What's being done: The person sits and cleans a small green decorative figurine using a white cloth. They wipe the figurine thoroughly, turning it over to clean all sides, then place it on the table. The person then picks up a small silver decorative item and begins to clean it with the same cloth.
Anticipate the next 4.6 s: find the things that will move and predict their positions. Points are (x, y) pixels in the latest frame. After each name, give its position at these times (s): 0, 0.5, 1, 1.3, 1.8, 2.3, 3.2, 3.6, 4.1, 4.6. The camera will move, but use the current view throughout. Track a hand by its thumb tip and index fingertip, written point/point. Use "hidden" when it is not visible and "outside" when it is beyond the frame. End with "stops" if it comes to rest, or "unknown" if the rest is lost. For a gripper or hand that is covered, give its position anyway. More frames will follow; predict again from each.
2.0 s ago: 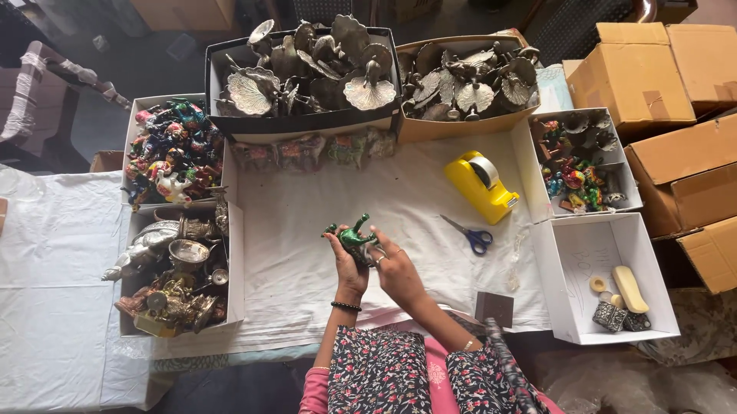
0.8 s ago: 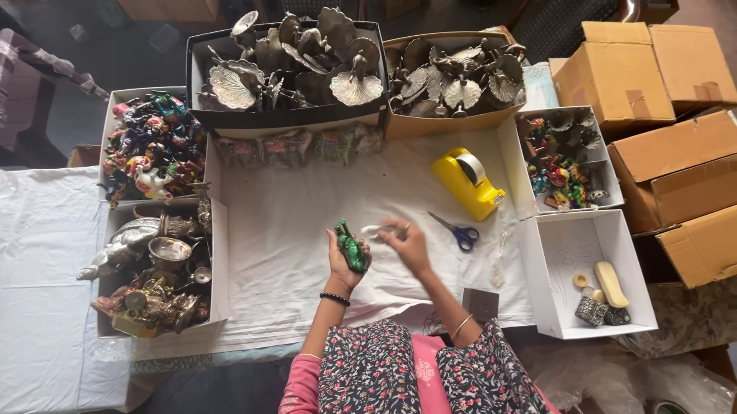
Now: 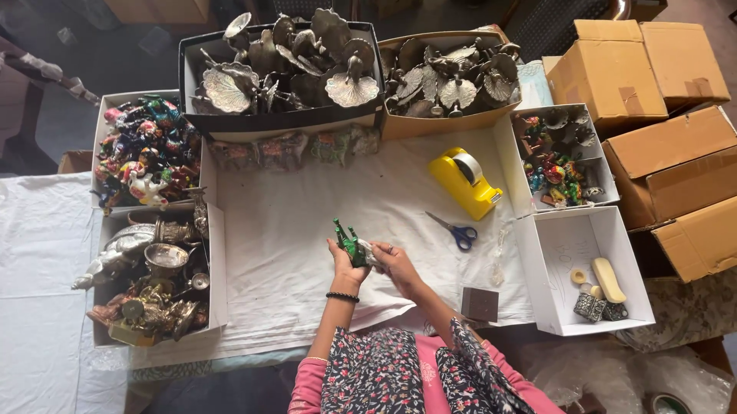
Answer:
green camel figurine: (350, 246) (356, 250) (359, 249) (357, 249) (350, 249) (364, 249) (370, 244) (385, 244) (372, 238) (378, 240)
small white cloth: (367, 251) (378, 254) (373, 253) (379, 258) (372, 250) (373, 252) (377, 261) (354, 253) (350, 241) (353, 238)
left hand: (325, 238)/(359, 237) (331, 241)/(361, 241) (339, 239)/(370, 240) (339, 238)/(369, 240) (325, 237)/(341, 239) (357, 240)/(358, 247) (356, 242)/(369, 245) (338, 237)/(356, 234) (343, 229)/(363, 223) (339, 228)/(357, 218)
right hand: (374, 248)/(363, 246) (378, 257)/(375, 248) (376, 245)/(372, 248) (377, 254)/(373, 255) (376, 262)/(375, 246) (373, 261)/(371, 248) (393, 238)/(389, 235) (399, 224)/(392, 234) (387, 217)/(380, 227) (385, 223)/(389, 230)

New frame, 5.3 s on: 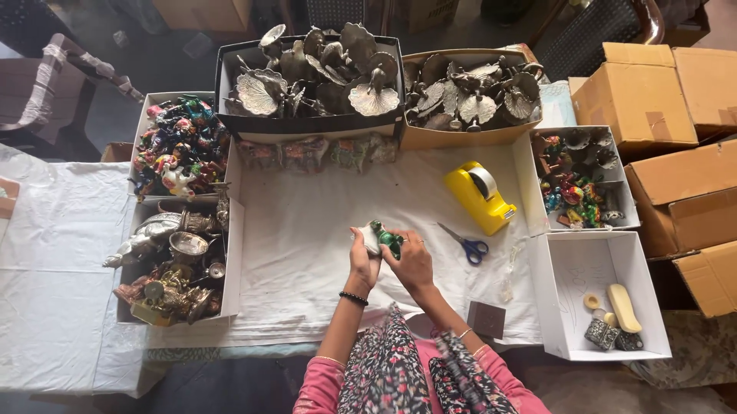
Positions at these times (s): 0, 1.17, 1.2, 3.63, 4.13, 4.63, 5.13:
green camel figurine: (388, 240) (388, 255) (388, 256) (376, 266) (376, 265) (379, 262) (380, 254)
small white cloth: (370, 239) (367, 237) (365, 238) (357, 256) (358, 256) (359, 253) hidden
left hand: (350, 227)/(376, 222) (368, 229)/(383, 227) (369, 230)/(382, 228) (369, 249)/(374, 242) (369, 248)/(373, 242) (370, 246)/(377, 239) (362, 239)/(383, 231)

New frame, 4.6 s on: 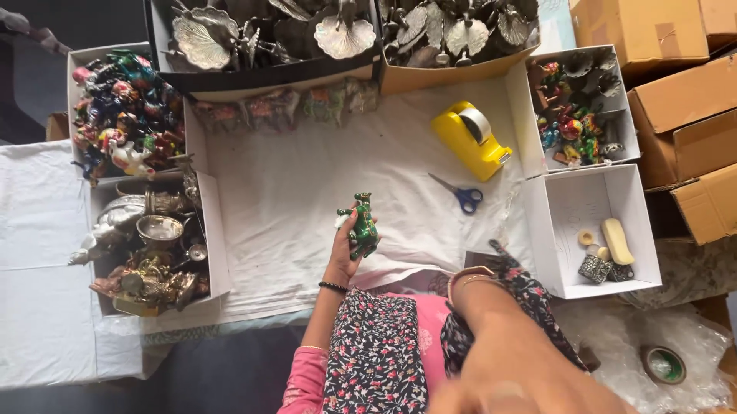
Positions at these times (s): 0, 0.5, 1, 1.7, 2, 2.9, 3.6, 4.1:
green camel figurine: (364, 229) (365, 221) (369, 209) (341, 210) (345, 220) (344, 195) (360, 215) (369, 219)
small white cloth: (342, 221) hidden hidden (341, 197) (356, 219) (356, 185) hidden hidden
left hand: (353, 214)/(360, 203) (344, 208)/(366, 196) (368, 208)/(329, 202) (330, 210)/(357, 194) (319, 206)/(357, 200) (328, 191)/(347, 183) (337, 198)/(358, 194) (389, 240)/(362, 201)

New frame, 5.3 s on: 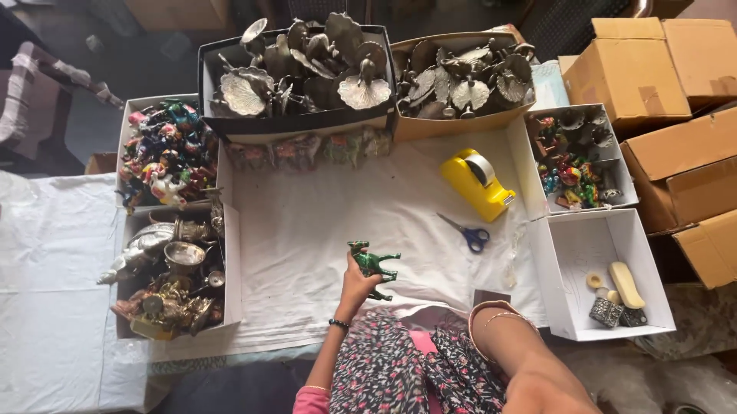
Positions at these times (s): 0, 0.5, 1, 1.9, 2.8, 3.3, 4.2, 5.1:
green camel figurine: (372, 266) (364, 268) (368, 269) (367, 235) (375, 217) (395, 179) (357, 176) (379, 228)
small white cloth: hidden hidden hidden (378, 231) (376, 203) hidden hidden (382, 188)
left hand: (380, 275)/(363, 248) (375, 275)/(357, 250) (379, 275)/(359, 254) (344, 215)/(374, 215) (364, 216)/(386, 198) (324, 177)/(333, 159) (332, 174)/(346, 149) (342, 218)/(365, 192)

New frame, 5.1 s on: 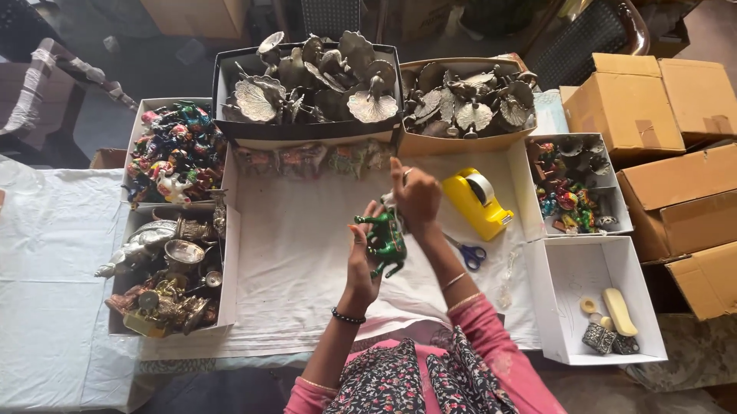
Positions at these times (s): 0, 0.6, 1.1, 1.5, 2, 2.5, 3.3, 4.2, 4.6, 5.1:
green camel figurine: (385, 239) (365, 250) (376, 226) (371, 223) (396, 210) (379, 202) (390, 217) (362, 218) (367, 234) (376, 224)
small white cloth: (389, 201) (366, 220) (390, 221) (374, 210) (399, 181) (427, 163) (385, 214) (386, 222) (404, 248) (399, 235)
left hand: (350, 226)/(373, 204) (345, 229)/(359, 208) (395, 240)/(363, 204) (391, 232)/(369, 223) (393, 206)/(386, 185) (380, 192)/(389, 186) (383, 213)/(407, 211) (354, 214)/(347, 201) (358, 222)/(357, 210) (380, 220)/(374, 202)
right hand: (397, 161)/(401, 181) (362, 230)/(358, 198) (380, 226)/(381, 215) (380, 215)/(384, 217) (400, 167)/(397, 174) (441, 158)/(424, 156) (397, 200)/(392, 192) (383, 235)/(390, 216) (384, 255)/(390, 240) (390, 243)/(390, 240)

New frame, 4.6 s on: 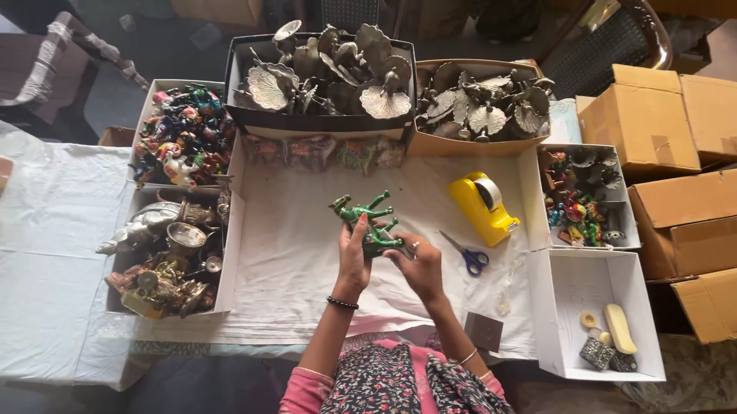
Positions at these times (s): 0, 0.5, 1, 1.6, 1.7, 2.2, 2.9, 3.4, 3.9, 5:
green camel figurine: (371, 230) (381, 221) (380, 231) (384, 240) (367, 236) (321, 201) (357, 237) (378, 269) (385, 269) (321, 202)
small white cloth: (408, 246) (404, 233) (400, 219) (399, 236) (402, 246) (403, 237) (405, 221) (381, 245) (392, 244) (398, 274)
left hand: (363, 217)/(362, 205) (385, 217)/(380, 198) (373, 220)/(382, 218) (391, 252)/(387, 235) (367, 250)/(371, 229) (319, 198)/(326, 203) (330, 216)/(354, 205) (353, 228)/(386, 250) (373, 242)/(390, 239) (319, 207)/(321, 199)
right hand: (387, 252)/(394, 238) (394, 241)/(393, 237) (414, 229)/(407, 229) (408, 228)/(404, 231) (405, 237)/(406, 241) (404, 250)/(408, 254) (400, 218)/(414, 202) (373, 248)/(389, 227) (380, 265)/(378, 239) (384, 252)/(381, 263)

